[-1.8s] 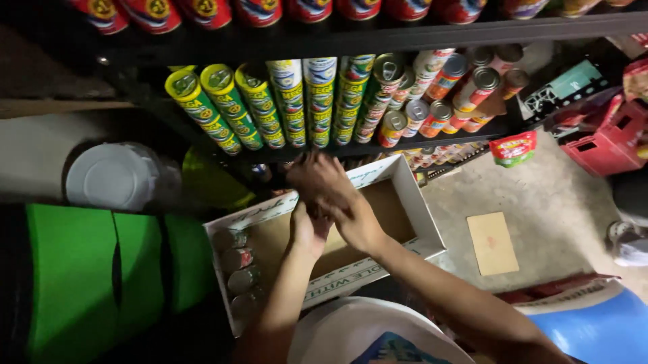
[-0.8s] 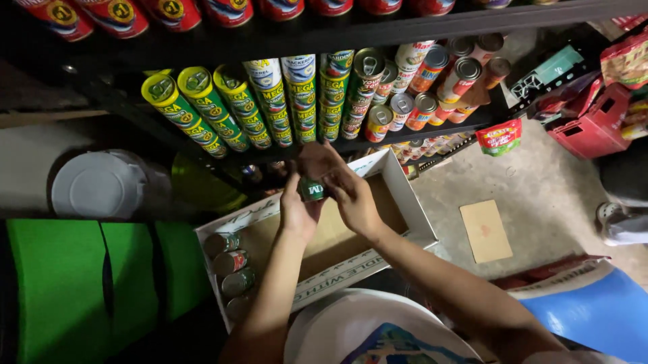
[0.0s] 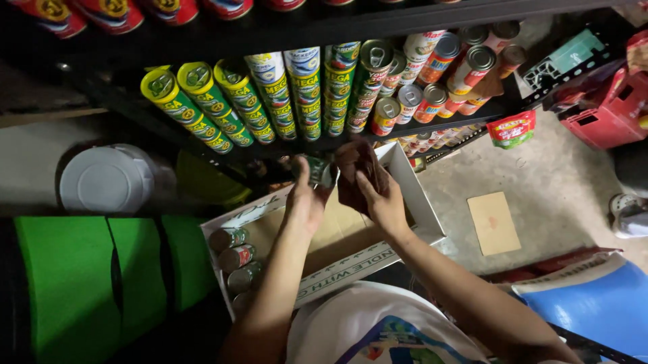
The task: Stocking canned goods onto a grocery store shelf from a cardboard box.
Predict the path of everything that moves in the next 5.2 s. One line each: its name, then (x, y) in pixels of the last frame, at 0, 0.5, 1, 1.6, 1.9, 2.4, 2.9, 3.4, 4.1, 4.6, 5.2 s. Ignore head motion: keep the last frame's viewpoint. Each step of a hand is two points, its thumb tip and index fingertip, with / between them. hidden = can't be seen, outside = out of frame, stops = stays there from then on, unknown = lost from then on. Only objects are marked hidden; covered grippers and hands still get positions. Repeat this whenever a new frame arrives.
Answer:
brown cleaning cloth: (356, 172) (335, 167) (365, 161) (322, 185) (329, 186) (353, 203) hidden hidden hidden hidden hidden
green KIM can: (315, 171) (322, 179) (315, 168) (318, 197) (319, 201) (305, 201) (308, 181) outside hidden hidden hidden
left hand: (302, 157)/(317, 160) (311, 173)/(316, 171) (333, 181)/(311, 166) (337, 197)/(320, 171) (345, 208)/(333, 202) (314, 216)/(312, 185) (318, 201)/(278, 164) (151, 24)/outside unknown
right hand: (349, 172)/(349, 172) (339, 188)/(339, 180) (361, 174)/(360, 161) (341, 194)/(339, 189) (343, 198)/(345, 193) (349, 225)/(351, 188) (332, 183)/(315, 169) (321, 142)/(287, 98) outside outside outside

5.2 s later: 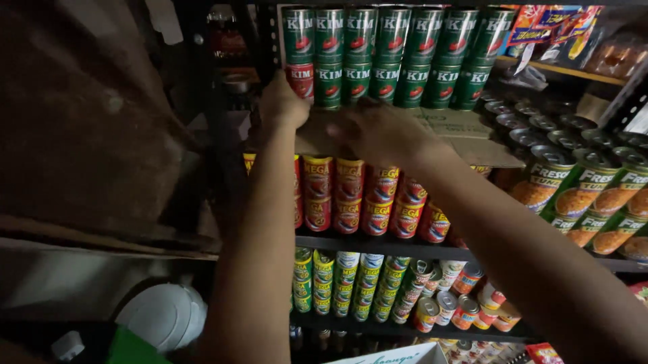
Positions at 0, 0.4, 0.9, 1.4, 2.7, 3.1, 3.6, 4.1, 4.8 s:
brown cleaning cloth: hidden hidden hidden hidden outside outside outside outside (389, 347)
left hand: (306, 98)/(291, 81) (304, 99)/(284, 79) (303, 99)/(287, 78) (300, 98)/(281, 76) outside outside outside outside (368, 353)/(378, 347)
right hand: (333, 126)/(345, 123) (318, 116)/(324, 115) (321, 123)/(313, 105) (326, 122)/(319, 107) outside outside outside outside outside/(388, 326)

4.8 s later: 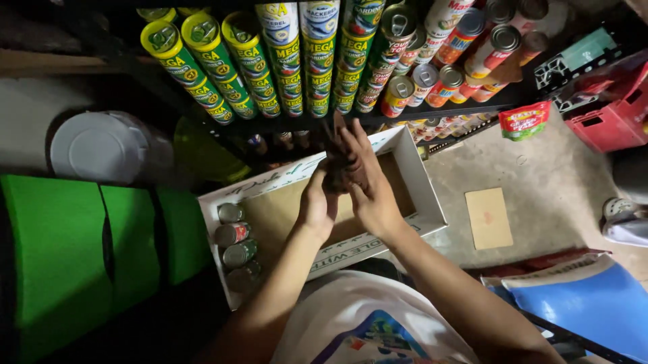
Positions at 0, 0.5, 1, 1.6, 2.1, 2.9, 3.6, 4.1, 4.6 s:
brown cleaning cloth: (339, 157) (344, 151) (351, 172) (359, 144) (309, 181) (334, 166) (307, 178) (319, 198) (333, 221)
green KIM can: (332, 180) (341, 159) (349, 143) (342, 168) (293, 148) (287, 158) (295, 179) (281, 175) (321, 184)
left hand: (322, 161)/(333, 154) (327, 150)/(339, 140) (350, 162)/(340, 144) (322, 152)/(343, 147) (294, 162)/(303, 160) (298, 173)/(284, 153) (307, 190)/(297, 163) (292, 189)/(268, 155) (314, 207)/(309, 175)
right hand: (350, 184)/(338, 134) (356, 189)/(350, 139) (359, 205)/(353, 155) (354, 170)/(359, 136) (339, 200)/(318, 174) (357, 194)/(347, 158) (334, 190)/(320, 165) (313, 209)/(321, 171) (341, 188)/(333, 148)

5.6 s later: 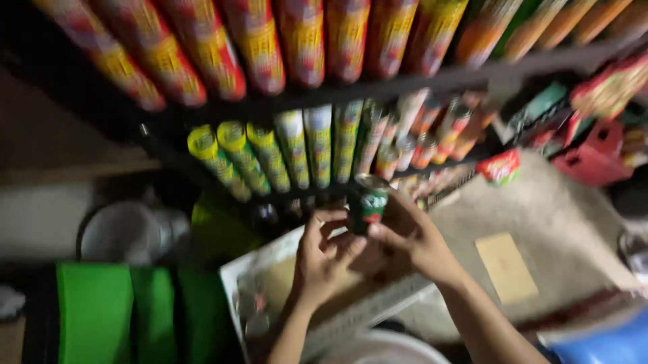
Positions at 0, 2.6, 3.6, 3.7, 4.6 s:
brown cleaning cloth: (377, 263) (377, 263) (352, 256) (357, 257) (343, 219)
green KIM can: (370, 204) outside hidden hidden hidden
red KIM can: (250, 303) hidden (243, 310) (247, 309) (331, 254)
left hand: (363, 244)/(346, 217) outside (257, 315)/(248, 297) (258, 310)/(245, 293) (316, 240)/(331, 237)
right hand: (373, 230)/(369, 190) outside (350, 257)/(367, 234) (356, 255)/(377, 236) (346, 240)/(339, 234)

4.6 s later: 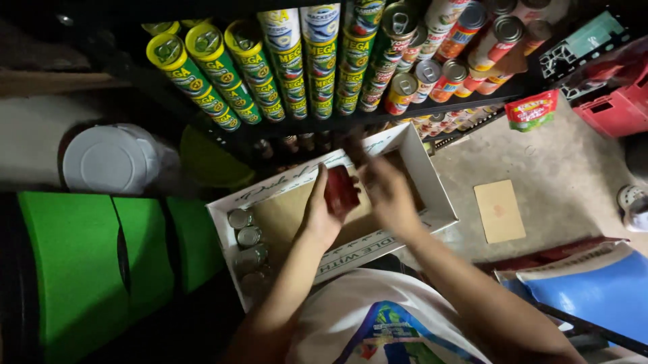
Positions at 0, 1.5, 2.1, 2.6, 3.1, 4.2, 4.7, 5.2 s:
brown cleaning cloth: (358, 152) (345, 140) (320, 152) (319, 168) (328, 162) (343, 176) (379, 212) (373, 208)
red KIM can: (340, 189) (342, 182) (326, 161) (312, 141) (322, 175) (316, 183) (293, 204) (295, 207)
left hand: (325, 173)/(341, 171) (317, 168)/(336, 164) (305, 149)/(328, 145) (293, 136)/(312, 129) (315, 146)/(322, 142) (335, 189)/(323, 167) (315, 212)/(292, 186) (294, 212)/(289, 190)
right hand: (360, 176)/(354, 170) (338, 173)/(341, 129) (323, 190)/(324, 151) (322, 194)/(326, 160) (343, 188)/(351, 187) (351, 203)/(341, 181) (373, 217)/(385, 217) (379, 207)/(382, 203)

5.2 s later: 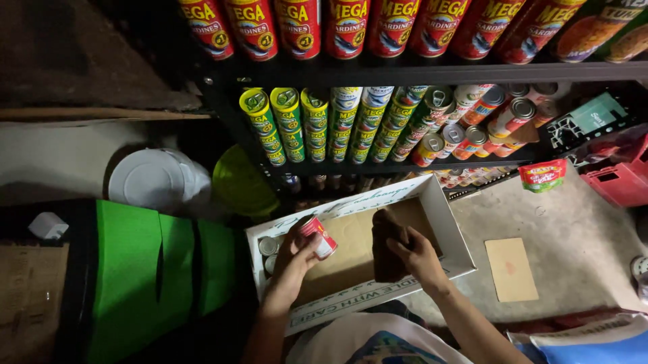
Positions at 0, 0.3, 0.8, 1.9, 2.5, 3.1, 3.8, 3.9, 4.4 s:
brown cleaning cloth: (388, 246) (387, 247) (394, 253) (378, 261) (378, 248) stops
red KIM can: (318, 238) (321, 220) (317, 220) (316, 222) (358, 200) (395, 193) outside outside outside
left hand: (318, 241)/(313, 222) (327, 236)/(309, 206) (327, 240)/(300, 218) (299, 224)/(313, 214) (379, 219)/(344, 187) (404, 226)/(378, 153) (578, 73)/outside outside outside
right hand: (392, 246)/(395, 242) (385, 245)/(398, 252) (392, 249)/(402, 254) (369, 255)/(384, 260) (386, 217)/(378, 201) (403, 195)/(387, 174) (554, 76)/outside outside outside

